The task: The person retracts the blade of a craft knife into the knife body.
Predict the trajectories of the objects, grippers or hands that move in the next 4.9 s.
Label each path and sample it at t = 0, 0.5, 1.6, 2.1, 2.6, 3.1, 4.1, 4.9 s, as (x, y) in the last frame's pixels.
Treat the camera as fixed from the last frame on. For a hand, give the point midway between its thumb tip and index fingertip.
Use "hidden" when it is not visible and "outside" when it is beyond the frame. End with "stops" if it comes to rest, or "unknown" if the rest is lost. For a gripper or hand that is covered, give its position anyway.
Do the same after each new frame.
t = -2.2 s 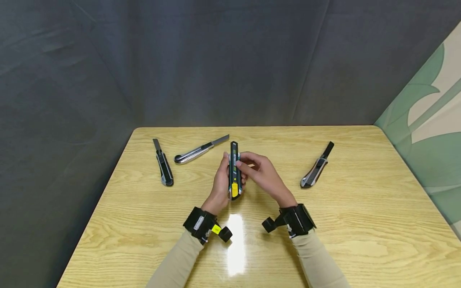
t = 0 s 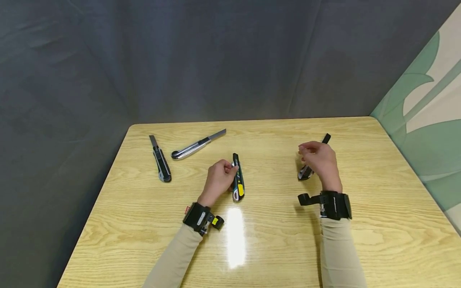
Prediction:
silver craft knife with black ribbed grip: (314, 159) (314, 159) (312, 158) (296, 154) (276, 154) (250, 157) (240, 161) (242, 162)
left hand: (241, 169) (239, 169) (238, 165) (242, 165) (247, 164) (247, 159) (247, 155) (249, 159)
right hand: (306, 147) (326, 156) (318, 160) (304, 150) (283, 149) (255, 150) (244, 152) (243, 149)

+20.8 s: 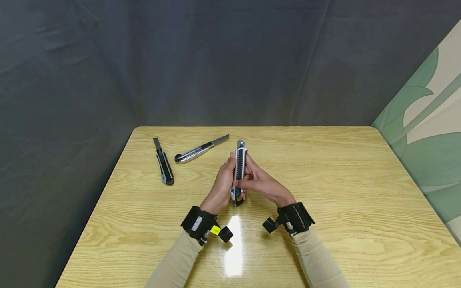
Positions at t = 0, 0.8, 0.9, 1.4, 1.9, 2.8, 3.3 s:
silver craft knife with black ribbed grip: (239, 170) (240, 171) (240, 170) (241, 171) (244, 172) (248, 174) (255, 180)
left hand: (246, 161) (246, 161) (247, 161) (249, 159) (252, 162) (257, 168) (221, 149)
right hand: (242, 165) (242, 166) (243, 165) (244, 160) (251, 158) (254, 160) (260, 165)

